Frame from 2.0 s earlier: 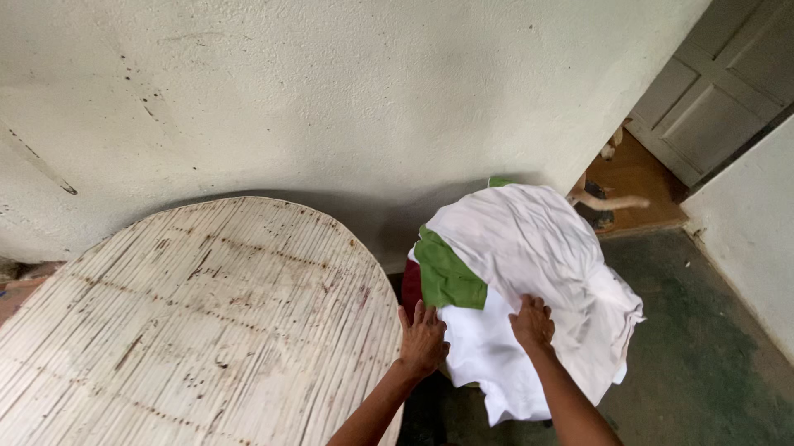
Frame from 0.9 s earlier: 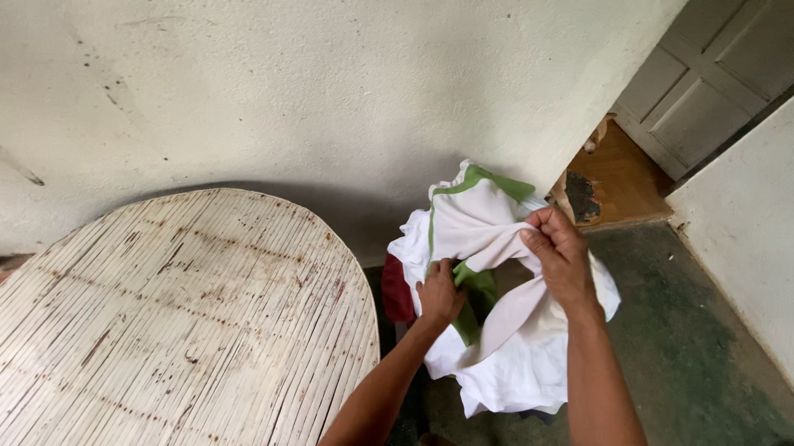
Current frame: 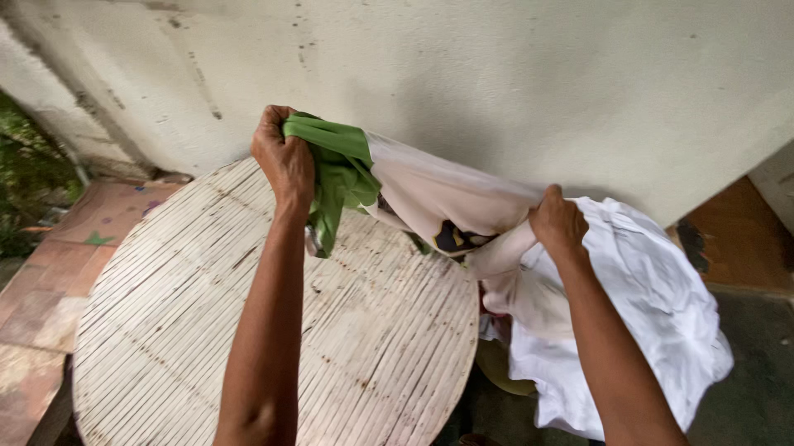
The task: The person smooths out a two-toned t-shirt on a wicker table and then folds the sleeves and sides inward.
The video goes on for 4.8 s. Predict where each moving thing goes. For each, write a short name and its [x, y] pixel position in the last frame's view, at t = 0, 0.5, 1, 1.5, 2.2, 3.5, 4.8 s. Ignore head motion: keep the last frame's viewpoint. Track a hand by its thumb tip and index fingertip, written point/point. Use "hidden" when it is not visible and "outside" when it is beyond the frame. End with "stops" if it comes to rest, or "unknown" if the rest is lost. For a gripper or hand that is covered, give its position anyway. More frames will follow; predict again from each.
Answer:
white t-shirt with green sleeves: [434, 204] [279, 108] [295, 262] [311, 280] [339, 295] [326, 325] [262, 239]
left hand: [288, 124]/[297, 121] outside [115, 365]/[135, 344] [218, 340]/[214, 327] [280, 341]/[286, 346] [163, 408]/[174, 410] outside
right hand: [534, 207]/[548, 202] [474, 36]/[476, 27] [440, 249]/[427, 243] [429, 258]/[429, 251] [407, 326]/[405, 321] [482, 290]/[484, 286] [401, 93]/[403, 94]

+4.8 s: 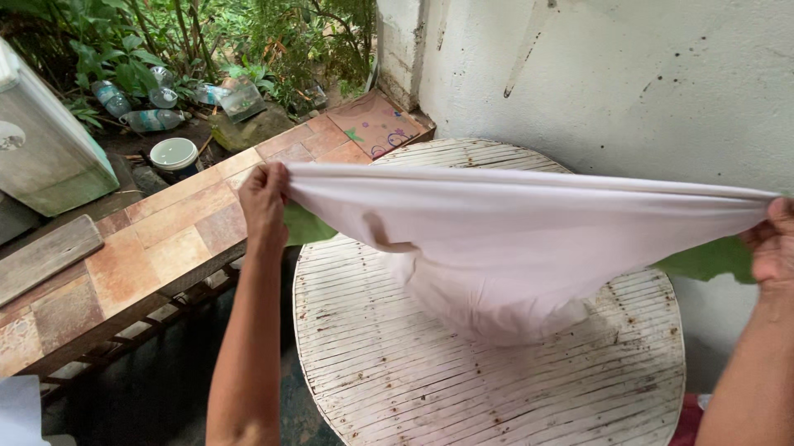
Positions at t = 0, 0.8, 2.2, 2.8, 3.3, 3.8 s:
white t-shirt with green sleeves: [496, 242] [509, 201] [506, 239] [486, 240] [482, 248] [480, 251]
left hand: [277, 165]/[286, 176] [274, 99]/[282, 114] [354, 202]/[338, 144] [368, 230]/[362, 208] [383, 267]/[371, 259] [376, 247]/[370, 258]
right hand: [768, 200]/[768, 203] outside [695, 191]/[701, 175] [613, 232]/[614, 224] [588, 282]/[607, 258] [595, 277]/[615, 267]

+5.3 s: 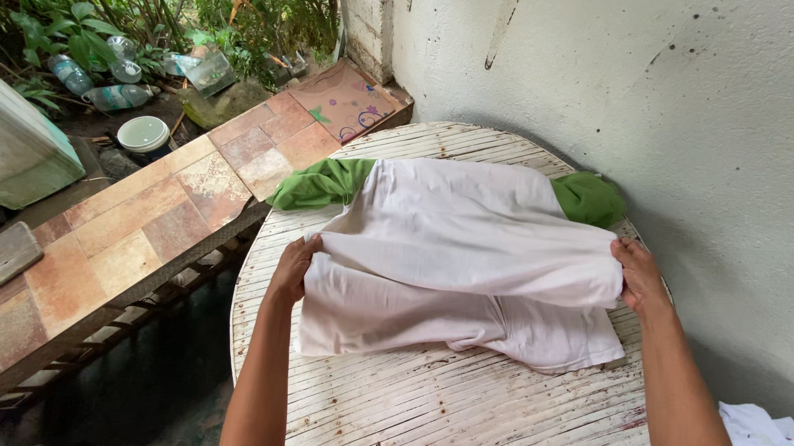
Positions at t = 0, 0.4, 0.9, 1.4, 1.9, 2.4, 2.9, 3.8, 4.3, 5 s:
white t-shirt with green sleeves: [459, 254] [457, 261] [459, 264] [452, 285] [453, 324] [449, 329] [458, 330] [473, 328] [464, 323] [464, 325]
left hand: [315, 238]/[324, 245] [329, 272]/[315, 273] [324, 313]/[326, 327] [336, 396]/[326, 399] [314, 435]/[319, 432] outside [314, 417]/[288, 412] [337, 232]/[343, 252] [327, 221]/[330, 219] [348, 269]/[339, 238]
right hand: [612, 243]/[608, 242] [598, 272]/[596, 273] [598, 310]/[597, 307] [595, 377]/[598, 379] [622, 427]/[614, 423] outside [606, 419]/[623, 397] [380, 359]/[389, 324] [316, 397]/[324, 354] [340, 340]/[353, 304]

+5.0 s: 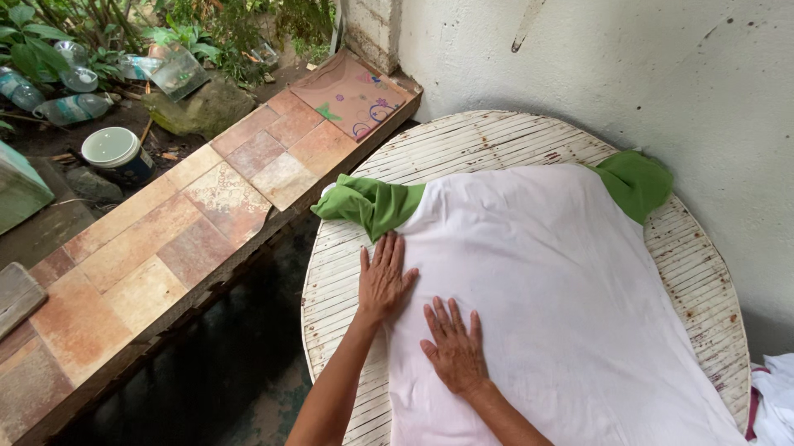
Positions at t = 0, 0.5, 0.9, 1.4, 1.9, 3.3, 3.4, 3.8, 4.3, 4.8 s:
white t-shirt with green sleeves: [533, 310] [537, 307] [537, 307] [531, 323] [532, 340] [536, 344] [536, 344] [532, 331] [517, 311] [526, 307]
left hand: [414, 271]/[396, 240] [413, 291]/[408, 259] [412, 332]/[407, 297] [401, 384]/[379, 380] [411, 432]/[386, 400] [553, 401]/[537, 357] [587, 416]/[574, 371] outside/[709, 438] [649, 321]/[631, 290] [695, 341]/[657, 298]
right hand: [421, 342]/[429, 305] [434, 320]/[448, 284] [431, 361]/[440, 324] [435, 397]/[446, 355] [438, 415]/[436, 376] [633, 399]/[658, 382] [663, 395]/[677, 381] [653, 294]/[648, 287] [613, 239]/[614, 234] [610, 224]/[616, 221]

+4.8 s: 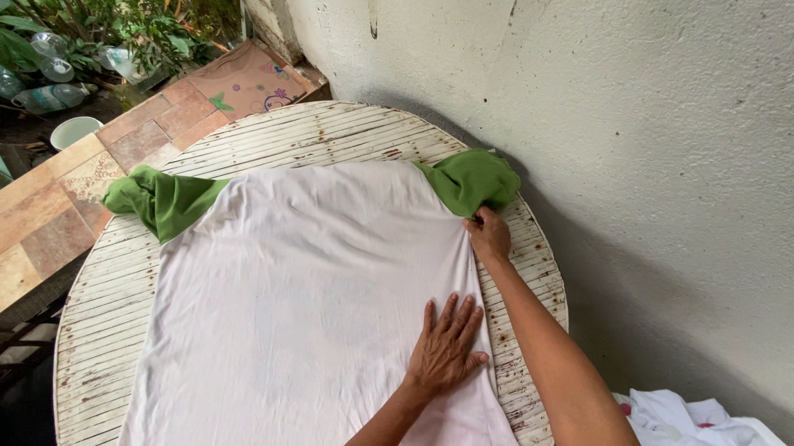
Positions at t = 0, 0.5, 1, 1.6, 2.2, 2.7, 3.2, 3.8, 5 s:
white t-shirt with green sleeves: [316, 304] [319, 300] [300, 305] [305, 305] [318, 311] [322, 310] [317, 328] [322, 312] [326, 291]
left hand: [491, 356]/[476, 305] [477, 337]/[483, 303] [483, 342]/[482, 304] [479, 378]/[470, 332] [480, 384]/[475, 338] outside outside [452, 349]/[465, 351] [469, 333]/[471, 324]
right hand: [463, 221]/[473, 219] [487, 335]/[499, 317] outside outside outside outside outside/[497, 445] [411, 420]/[452, 400] [464, 410]/[510, 412]

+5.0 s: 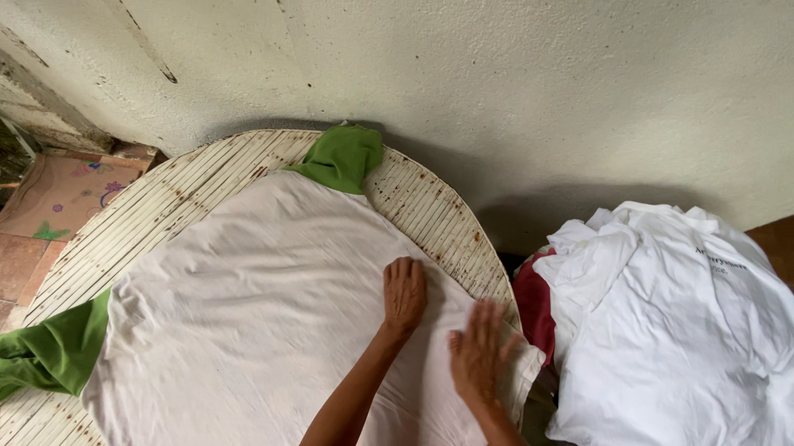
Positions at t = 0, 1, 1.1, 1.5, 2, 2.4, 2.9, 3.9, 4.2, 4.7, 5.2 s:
white t-shirt with green sleeves: [285, 328] [332, 339] [332, 339] [332, 339] [329, 344] [327, 357] [333, 366] [312, 369] [312, 369] [312, 369] [297, 366]
left hand: [422, 273]/[419, 265] [299, 374]/[263, 343] [357, 418]/[326, 376] outside/[291, 445] outside outside outside outside outside [126, 430]/[125, 406] [90, 312]/[85, 306]
right hand: [455, 330]/[485, 306] [412, 360]/[434, 323] [376, 394]/[390, 350] [444, 368]/[460, 329] outside/[455, 445] [460, 425]/[434, 417] [546, 393]/[524, 383] [366, 415]/[382, 373] outside/[283, 410] outside/[221, 441] outside/[225, 434]

